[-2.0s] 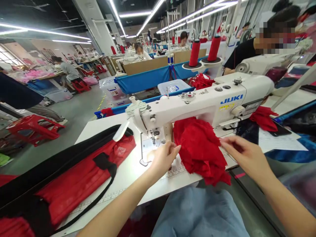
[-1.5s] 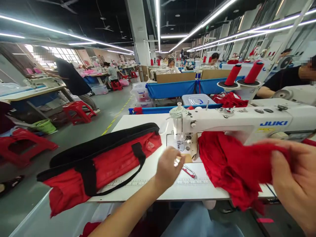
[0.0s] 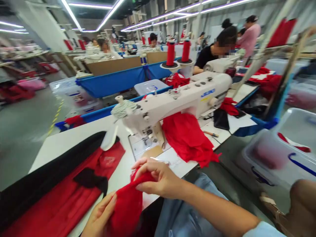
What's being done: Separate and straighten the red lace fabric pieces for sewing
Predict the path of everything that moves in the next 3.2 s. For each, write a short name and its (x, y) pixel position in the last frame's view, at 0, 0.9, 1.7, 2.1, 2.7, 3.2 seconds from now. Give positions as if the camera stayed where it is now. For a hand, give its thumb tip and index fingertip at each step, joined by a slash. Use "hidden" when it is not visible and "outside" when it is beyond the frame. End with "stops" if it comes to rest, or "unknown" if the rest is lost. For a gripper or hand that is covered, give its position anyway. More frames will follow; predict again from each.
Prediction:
red lace fabric piece: (128, 204) (131, 208) (137, 191) (128, 190) (128, 191) (135, 186)
red and black tool bag: (62, 191) outside (31, 218) stops
metal thread snips: (161, 161) hidden hidden hidden (155, 160) (162, 161)
right hand: (135, 194)/(137, 183) (133, 184)/(140, 170) (144, 166)/(142, 162) (137, 171)/(133, 165) (159, 162)/(159, 162) (140, 178)/(137, 171)

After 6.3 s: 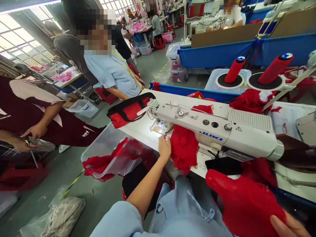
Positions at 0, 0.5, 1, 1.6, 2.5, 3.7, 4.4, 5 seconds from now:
red lace fabric piece: hidden hidden hidden (231, 187) (219, 191) (201, 195) (197, 197) (192, 186)
metal thread snips: (165, 137) (166, 148) (205, 159) stops
left hand: (169, 138)/(166, 134) (170, 153)/(167, 152) (203, 167)/(201, 163) (206, 172)/(219, 175) (205, 173)/(217, 175) (193, 177)/(191, 174) (190, 178)/(188, 173) (187, 169)/(184, 169)

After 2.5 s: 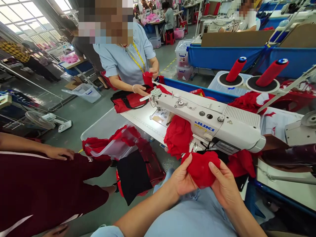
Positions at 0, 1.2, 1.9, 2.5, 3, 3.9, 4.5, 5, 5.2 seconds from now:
red lace fabric piece: (202, 168) (186, 170) (183, 170) (180, 162) (185, 166) (193, 172) (197, 176) (198, 176) (201, 178)
left hand: (193, 154)/(203, 157) (183, 155)/(181, 154) (180, 153)/(179, 153) (178, 147)/(176, 149) (184, 148)/(182, 149) (190, 157)/(190, 159) (197, 159)/(194, 162) (196, 154)/(193, 158) (195, 156)/(196, 162)
right hand: (210, 161)/(208, 155) (196, 167)/(192, 166) (184, 173)/(181, 175) (189, 166)/(192, 178) (193, 177)/(200, 191) (202, 171)/(201, 176) (203, 173)/(203, 183) (203, 174)/(206, 187) (208, 170)/(206, 176)

